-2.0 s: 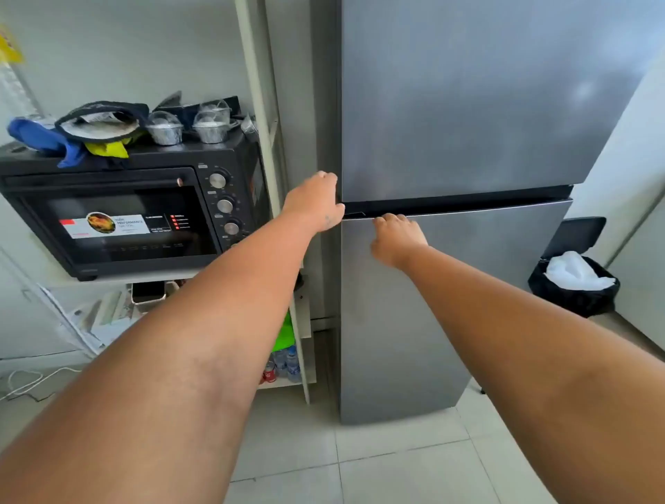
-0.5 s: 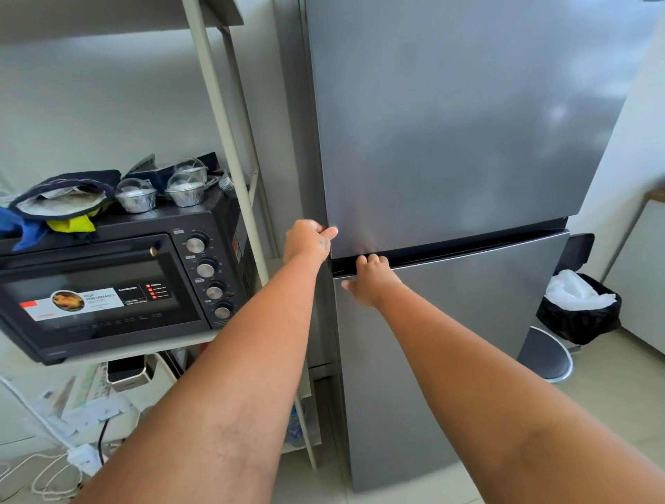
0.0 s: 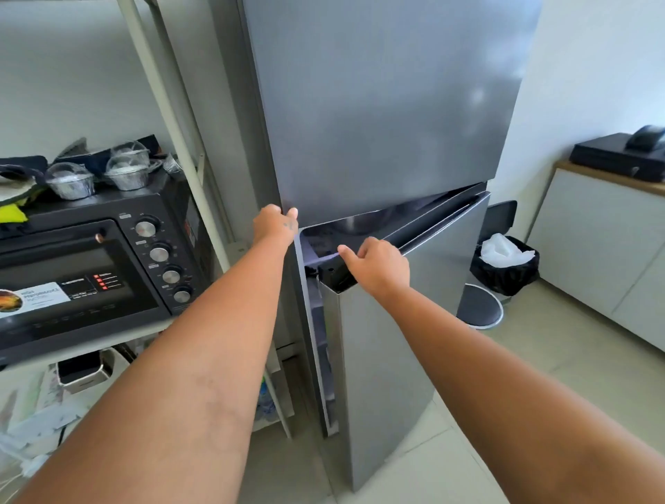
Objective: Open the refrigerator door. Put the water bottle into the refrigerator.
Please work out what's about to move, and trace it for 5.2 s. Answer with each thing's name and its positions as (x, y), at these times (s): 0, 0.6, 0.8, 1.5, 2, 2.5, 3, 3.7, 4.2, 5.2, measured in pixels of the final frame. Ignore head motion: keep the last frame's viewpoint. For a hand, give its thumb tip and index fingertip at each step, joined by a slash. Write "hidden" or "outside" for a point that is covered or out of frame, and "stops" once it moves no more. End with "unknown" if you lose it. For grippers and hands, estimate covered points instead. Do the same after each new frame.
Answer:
gray lower refrigerator door: (400, 338) (423, 362) (431, 364) (527, 364) (412, 399) stops
blue-capped water bottle: hidden hidden hidden hidden hidden hidden (273, 412) (273, 412) (270, 414) (300, 418)
left hand: (291, 210)/(286, 223) (406, 364)/(407, 359) (458, 377)/(457, 380) (449, 357)/(439, 358) (319, 299)/(312, 298) (273, 369)/(273, 368) (254, 391)/(239, 372) (244, 378)/(235, 367) (240, 379)/(235, 368) (311, 423)/(301, 409)
right hand: (342, 245)/(361, 265) (417, 286)/(419, 288) (461, 300)/(463, 292) (621, 325)/(643, 289) (409, 298)/(413, 293) (325, 350)/(324, 347) (286, 383)/(283, 383) (267, 403)/(262, 399) (263, 400)/(259, 392) (290, 408)/(287, 398)

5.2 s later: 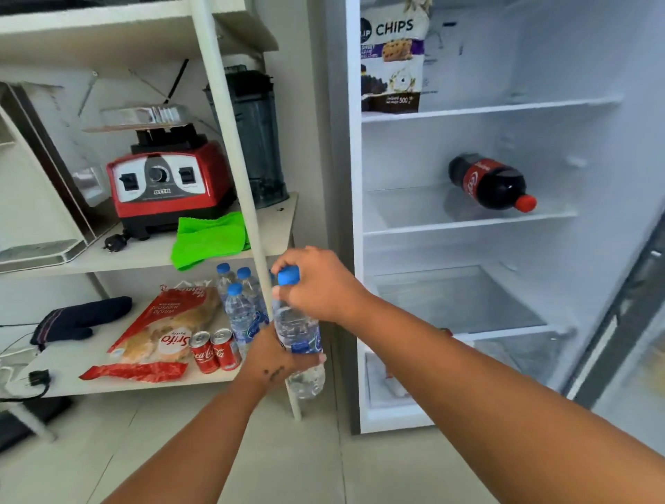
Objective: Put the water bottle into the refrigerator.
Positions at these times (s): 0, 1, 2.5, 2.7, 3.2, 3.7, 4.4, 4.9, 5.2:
blue-capped water bottle: (298, 335) (426, 200) hidden hidden hidden hidden hidden (362, 191) (362, 191)
blue-capped water bottle: (241, 315) (241, 315) (241, 315) (246, 321) (243, 326) (230, 351) (211, 399) (273, 380) (409, 303)
blue-capped water bottle: (270, 291) (270, 291) (270, 291) (270, 291) (270, 291) (264, 321) (239, 361) (315, 341) (469, 283)
left hand: (322, 361)/(308, 330) (403, 223)/(406, 192) (252, 297)/(240, 281) (251, 312)/(227, 289) (255, 337)/(239, 310) (238, 366)/(224, 340) (224, 395)/(208, 370) (295, 364)/(276, 332) (429, 295)/(410, 260)
right hand: (274, 288)/(274, 270) (441, 197)/(454, 183) (401, 196)/(393, 190) (325, 258)/(317, 255) (232, 301)/(222, 289) (250, 293)/(255, 281) (235, 335)/(232, 331) (303, 292)/(319, 283) (464, 196)/(482, 198)

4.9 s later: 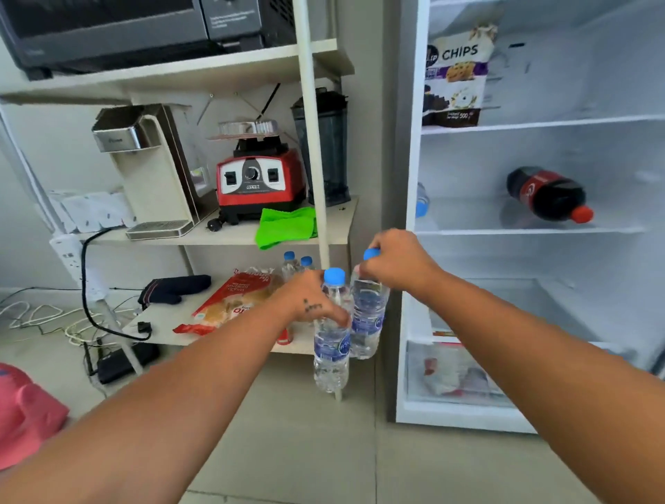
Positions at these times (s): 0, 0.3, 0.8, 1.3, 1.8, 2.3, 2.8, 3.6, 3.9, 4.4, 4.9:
blue-capped water bottle: (332, 333) (447, 278) (475, 203) (463, 213) (450, 190) (443, 185) (447, 192) stops
blue-capped water bottle: (368, 307) (507, 269) (533, 189) (495, 209) (476, 193) (471, 192) (472, 192) hidden hidden hidden hidden
blue-capped water bottle: (290, 266) (290, 266) (290, 266) (290, 266) (290, 266) (290, 266) (290, 266) (290, 266) (290, 266) (292, 290) (307, 288)
blue-capped water bottle: (306, 266) (306, 266) (306, 266) (306, 266) (306, 266) (306, 266) (306, 266) (306, 266) (306, 266) (305, 299) (297, 323)
left hand: (351, 323)/(337, 298) (467, 274)/(453, 246) (495, 222)/(483, 182) (492, 249)/(478, 211) (451, 219)/(446, 186) (453, 207)/(443, 180) (468, 231)/(467, 210) (275, 284)/(275, 271) (286, 284)/(286, 247) (294, 286)/(294, 261) (309, 296)/(306, 275)
right hand: (362, 267)/(375, 262) (504, 194)/(521, 196) (549, 176)/(567, 173) (505, 226)/(513, 219) (479, 209)/(483, 200) (478, 206)/(485, 199) (477, 202)/(490, 195) (306, 282)/(294, 270) (308, 280)/(308, 250) (309, 291)/(308, 270) (306, 329)/(298, 312)

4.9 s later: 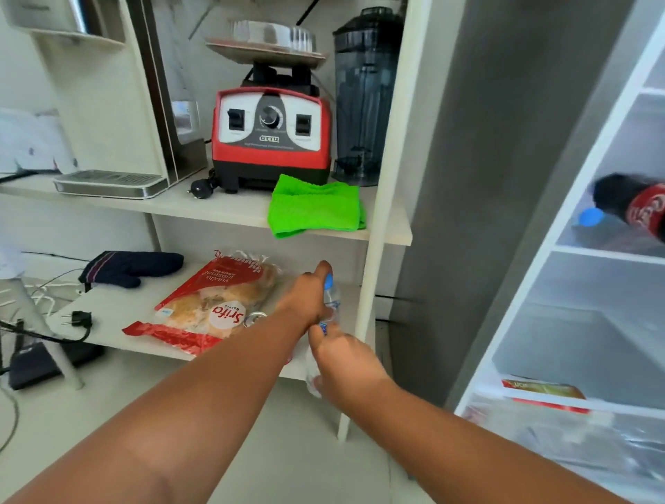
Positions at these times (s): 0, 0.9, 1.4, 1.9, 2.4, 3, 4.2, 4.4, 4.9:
blue-capped water bottle: (329, 299) outside outside outside (646, 213) outside (534, 165) (534, 165) (540, 175)
blue-capped water bottle: (318, 358) outside outside (643, 211) (608, 198) (610, 204) stops
left hand: (330, 311)/(327, 279) outside/(652, 379) outside outside (664, 237)/(620, 188) (574, 265)/(540, 197) (517, 288)/(519, 227) (519, 288)/(517, 229) (536, 323)/(540, 253)
right hand: (329, 366)/(318, 338) outside outside outside (641, 232)/(636, 215) outside (523, 188)/(533, 160) (534, 194)/(540, 175) (569, 200)/(562, 189)

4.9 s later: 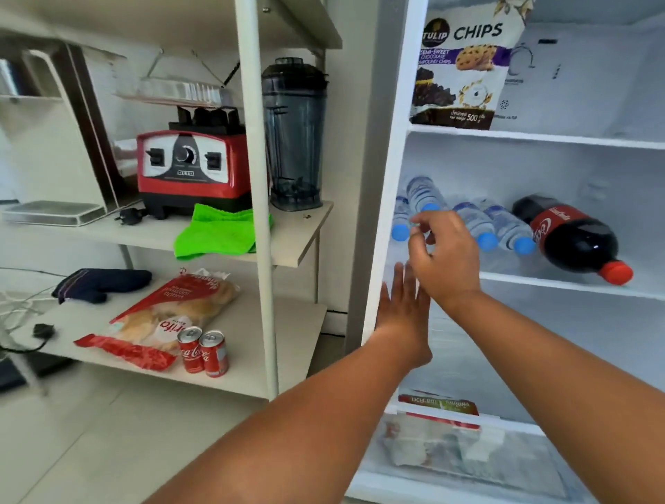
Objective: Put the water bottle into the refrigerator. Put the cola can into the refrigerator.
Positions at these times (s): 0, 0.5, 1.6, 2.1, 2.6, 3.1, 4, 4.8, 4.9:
red Coca-Cola can: (191, 349) (191, 349) (190, 350) (192, 369) (249, 420) (519, 435) (579, 48) (463, 82) (463, 81)
red Coca-Cola can: (214, 353) (214, 353) (210, 358) (217, 370) (304, 404) outside outside (514, 79) (507, 82)
left hand: (414, 340)/(421, 274) (236, 363)/(235, 359) (198, 354)/(192, 331) (197, 377)/(193, 350) (261, 431)/(264, 389) (533, 461)/(530, 395) (617, 54)/outside (497, 58)/(454, 42) (493, 60)/(455, 54)
right hand: (418, 228)/(415, 217) (257, 306)/(253, 290) (205, 362)/(218, 334) (212, 379)/(230, 347) (290, 416)/(319, 361) (646, 444)/outside outside (502, 72)/(537, 44) (491, 88)/(520, 63)

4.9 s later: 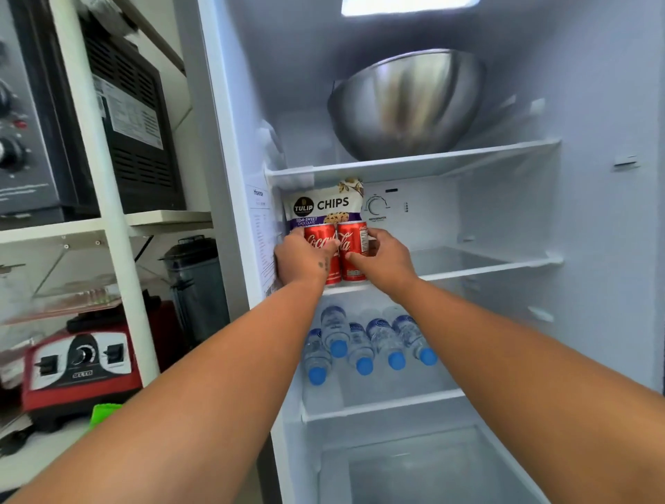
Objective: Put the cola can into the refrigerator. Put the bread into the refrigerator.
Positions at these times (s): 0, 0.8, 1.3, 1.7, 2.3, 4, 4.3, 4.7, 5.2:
left hand: (338, 237)/(312, 233) (332, 261)/(312, 254) (342, 265)/(318, 252) (342, 273)/(316, 247) (273, 474)/(278, 458) unknown
right hand: (344, 255)/(362, 230) (332, 264)/(350, 261) (351, 263)/(361, 256) (354, 258)/(368, 252) (258, 347)/(256, 327) (98, 502)/(97, 447) outside/(83, 453) outside outside

